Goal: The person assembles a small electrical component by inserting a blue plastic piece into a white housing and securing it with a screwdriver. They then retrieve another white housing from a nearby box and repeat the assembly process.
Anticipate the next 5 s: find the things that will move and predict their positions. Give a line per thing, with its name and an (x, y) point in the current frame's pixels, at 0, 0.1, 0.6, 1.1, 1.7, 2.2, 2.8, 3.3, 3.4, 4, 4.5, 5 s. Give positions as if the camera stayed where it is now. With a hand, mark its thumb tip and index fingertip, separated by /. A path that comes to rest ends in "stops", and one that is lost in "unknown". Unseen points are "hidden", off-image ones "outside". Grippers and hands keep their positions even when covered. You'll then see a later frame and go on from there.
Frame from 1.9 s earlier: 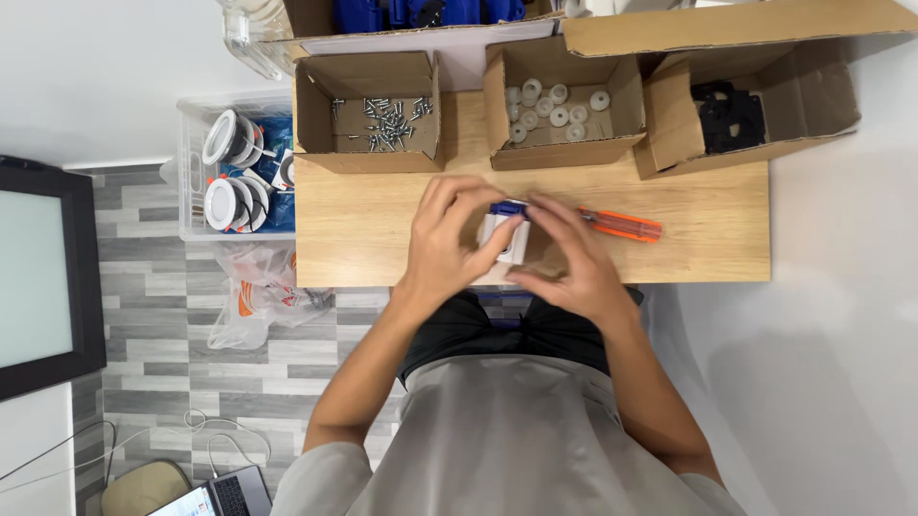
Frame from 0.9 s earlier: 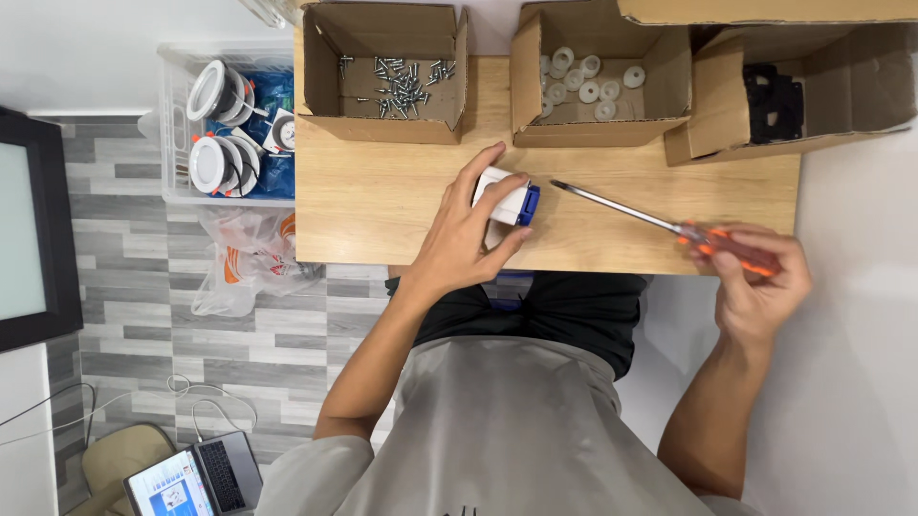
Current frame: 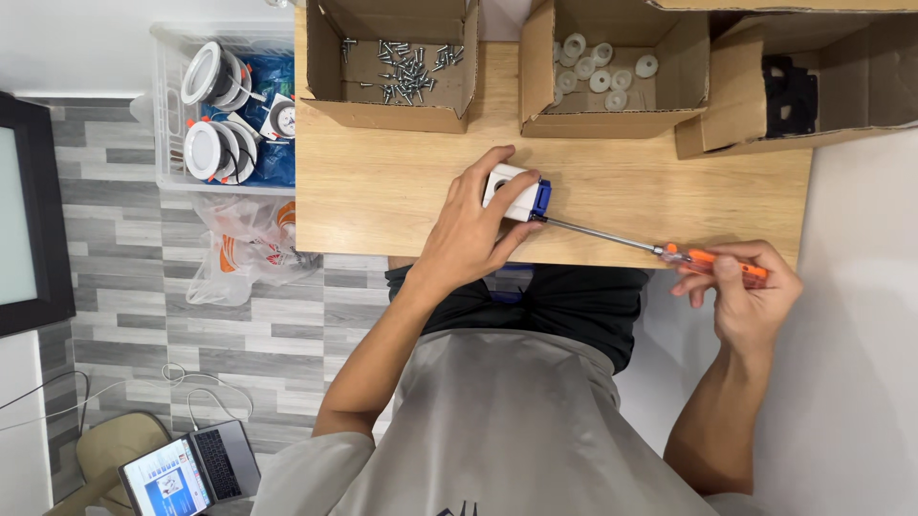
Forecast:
orange-handled screwdriver: (661, 251) (662, 252) (658, 244) (657, 250) (658, 244) (663, 241) (664, 234) (667, 239) (667, 236) (669, 234) (670, 240) (676, 233)
right hand: (725, 252)/(713, 259) (731, 246)/(712, 272) (693, 268)/(708, 268) (711, 249)/(701, 249) (684, 286)/(718, 230) (713, 254)/(721, 242) (701, 255)/(725, 233) (708, 257)/(729, 246) (708, 260)/(734, 249) (725, 247)/(745, 234) (740, 226)/(732, 241) (720, 256)/(758, 227)

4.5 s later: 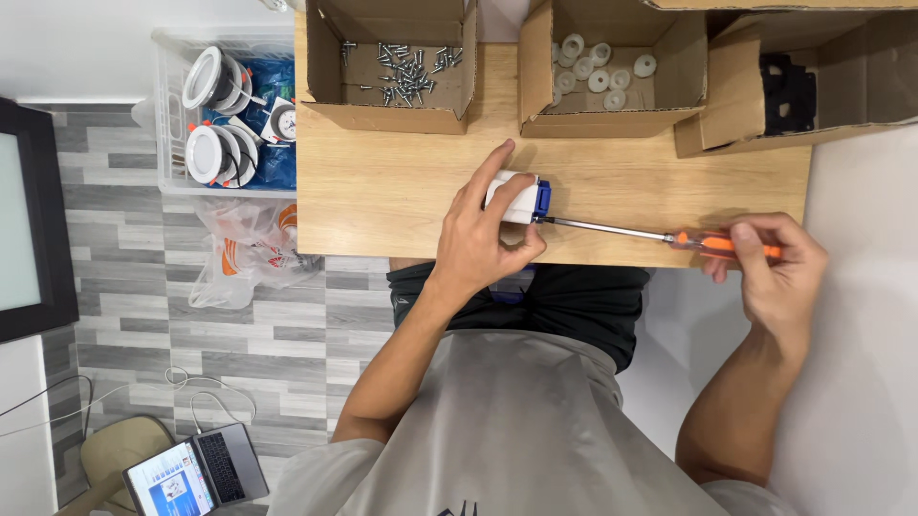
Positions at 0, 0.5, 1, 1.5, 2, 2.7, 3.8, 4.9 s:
white housing with blue insert: (518, 198) (518, 198) (517, 198) (520, 199) (521, 203) (521, 203) (521, 217) (522, 223)
orange-handled screwdriver: (670, 238) (675, 230) (678, 234) (688, 238) (699, 237) (731, 243) (686, 234) (663, 241)
left hand: (527, 223)/(531, 180) (528, 220)/(530, 181) (527, 221)/(531, 180) (536, 229)/(535, 181) (565, 239)/(566, 227) (431, 72)/(410, 35) (554, 244)/(542, 206) (547, 249)/(545, 208)
right hand: (740, 223)/(732, 238) (720, 253)/(758, 224) (731, 255)/(759, 245) (750, 270)/(791, 277) (763, 268)/(809, 270) (799, 271)/(832, 264) (774, 242)/(775, 236) (735, 231)/(735, 245)

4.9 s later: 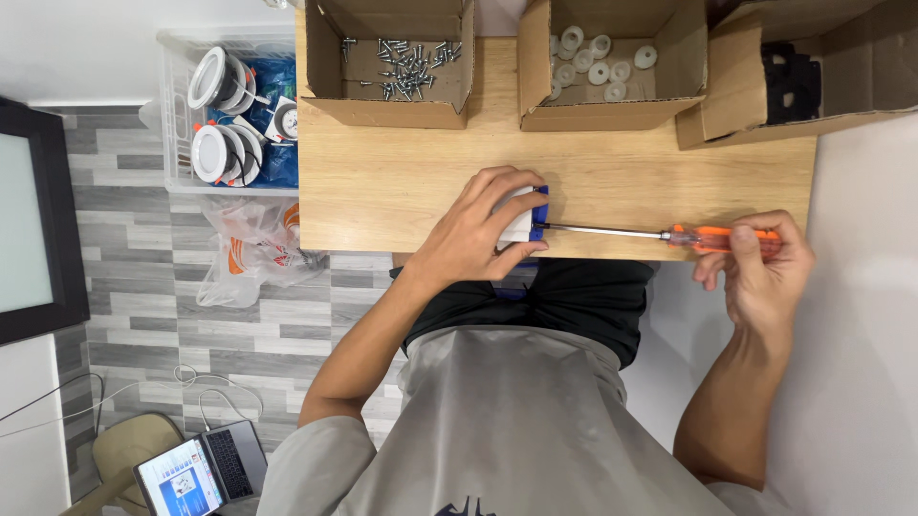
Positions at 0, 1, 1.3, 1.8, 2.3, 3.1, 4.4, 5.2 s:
right hand: (737, 224)/(738, 238) (729, 212)/(704, 235) (717, 245)/(733, 232) (744, 212)/(720, 230) (722, 258)/(755, 228) (711, 255)/(752, 213) (720, 264)/(746, 253) (733, 269)/(756, 275)

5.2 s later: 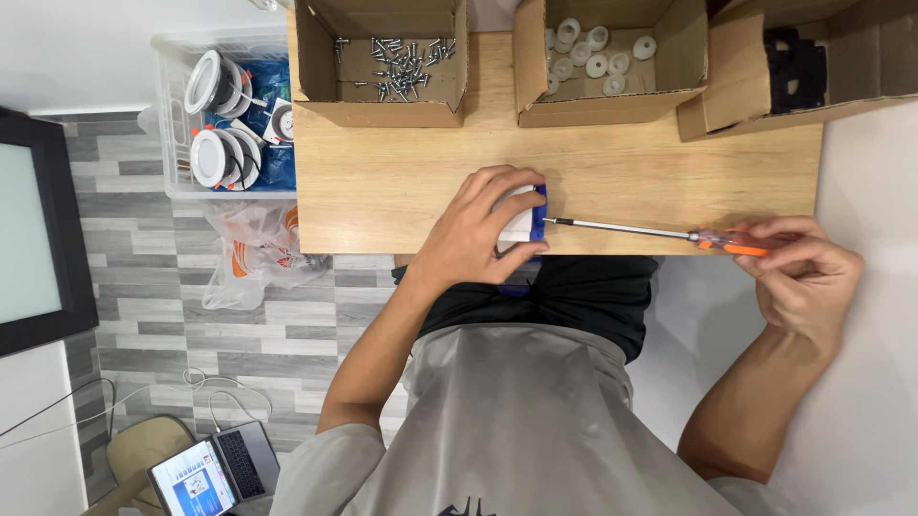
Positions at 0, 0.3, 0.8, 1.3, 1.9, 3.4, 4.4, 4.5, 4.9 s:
white housing with blue insert: (519, 215) (521, 221) (521, 221) (521, 221) (524, 191) (526, 208) stops
orange-handled screwdriver: (686, 235) (683, 230) (694, 223) (709, 207) (710, 216) (673, 229) (675, 224) (676, 223) (668, 234)
left hand: (547, 242)/(542, 200) (551, 243)/(556, 208) (479, 157)/(497, 152) (545, 251)/(543, 168) (555, 221)/(545, 183) (532, 217)/(552, 207) stops
right hand: (740, 261)/(764, 267) (735, 256)/(760, 261) (747, 253)/(775, 259) (773, 236)/(791, 219) (804, 225)/(796, 219) (742, 234)/(737, 223) (724, 242)/(749, 222) (723, 246)/(758, 231) (748, 213)/(709, 237)

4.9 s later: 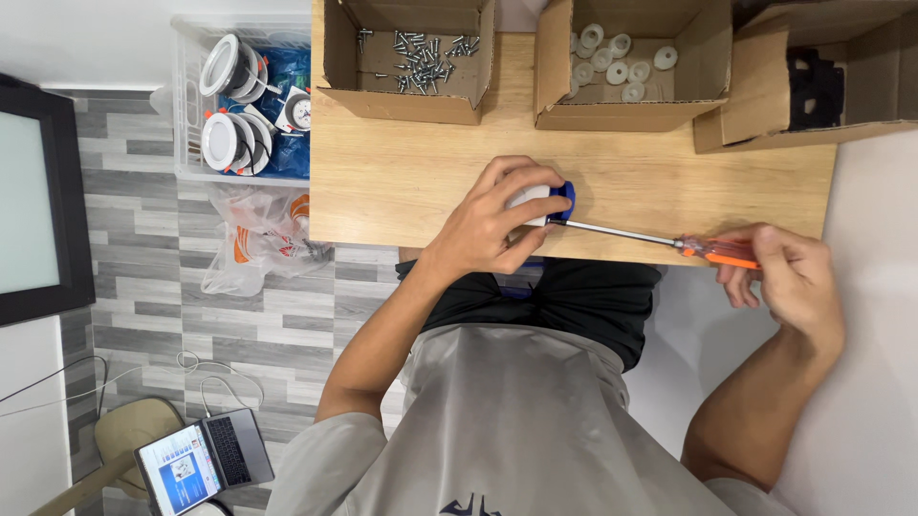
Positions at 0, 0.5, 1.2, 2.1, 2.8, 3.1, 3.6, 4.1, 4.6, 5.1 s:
orange-handled screwdriver: (677, 244) (687, 232) (688, 235) (686, 238) (685, 233) (687, 233) (684, 243) (683, 233) (727, 241) (713, 238)
small silver screw: hidden hidden hidden hidden hidden hidden (550, 220) (549, 222) (533, 187) (504, 124)
left hand: (544, 217)/(566, 206) (542, 217)/(564, 206) (545, 216)/(564, 205) (543, 219)/(564, 204) (544, 219)/(563, 204) (543, 220)/(561, 205) (552, 221)/(556, 211) (541, 216)/(553, 216) (545, 215)/(551, 218) (495, 131)/(488, 123)
right hand: (760, 227)/(718, 249) (736, 260)/(774, 237) (737, 263)/(773, 234) (761, 260)/(748, 210) (763, 236)/(750, 207) (750, 242)/(761, 231) (760, 237)/(736, 233) (747, 243)/(748, 206) (802, 254)/(808, 241) (784, 252)/(789, 243)

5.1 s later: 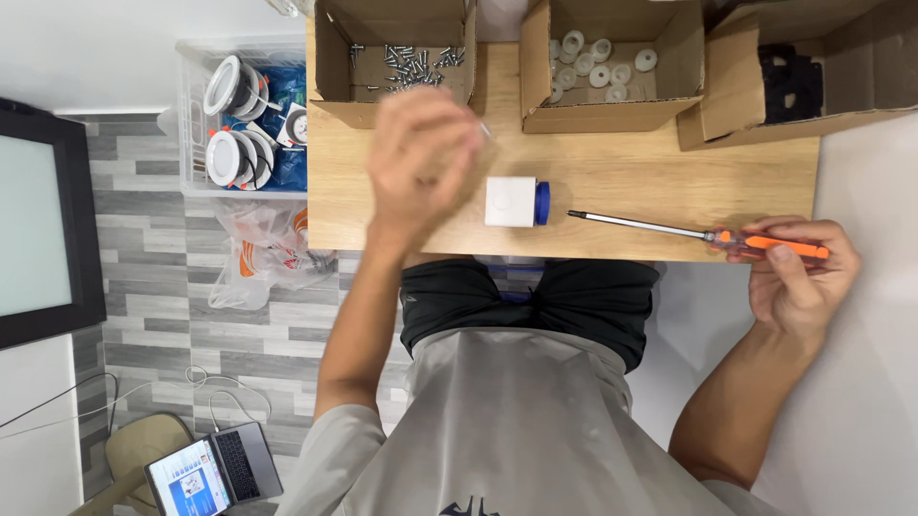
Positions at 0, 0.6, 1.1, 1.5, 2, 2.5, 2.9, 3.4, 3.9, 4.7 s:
orange-handled screwdriver: (703, 235) (700, 231) (689, 230) (678, 232) (674, 241) stops
left hand: (477, 137)/(469, 130) (542, 235)/(536, 165) (545, 215)/(541, 185) (544, 226)/(541, 201) (541, 225)/(542, 205) (542, 223)/(543, 207) (539, 222)/(545, 208) stops
right hand: (773, 246)/(778, 237) (781, 243)/(779, 232) (771, 235)/(764, 229) (751, 236)/(751, 231) (746, 244)/(744, 238) (748, 239)/(743, 237) (742, 223)/(737, 252) (713, 257)/(734, 241) (736, 225)/(717, 229) (733, 227)/(720, 225)

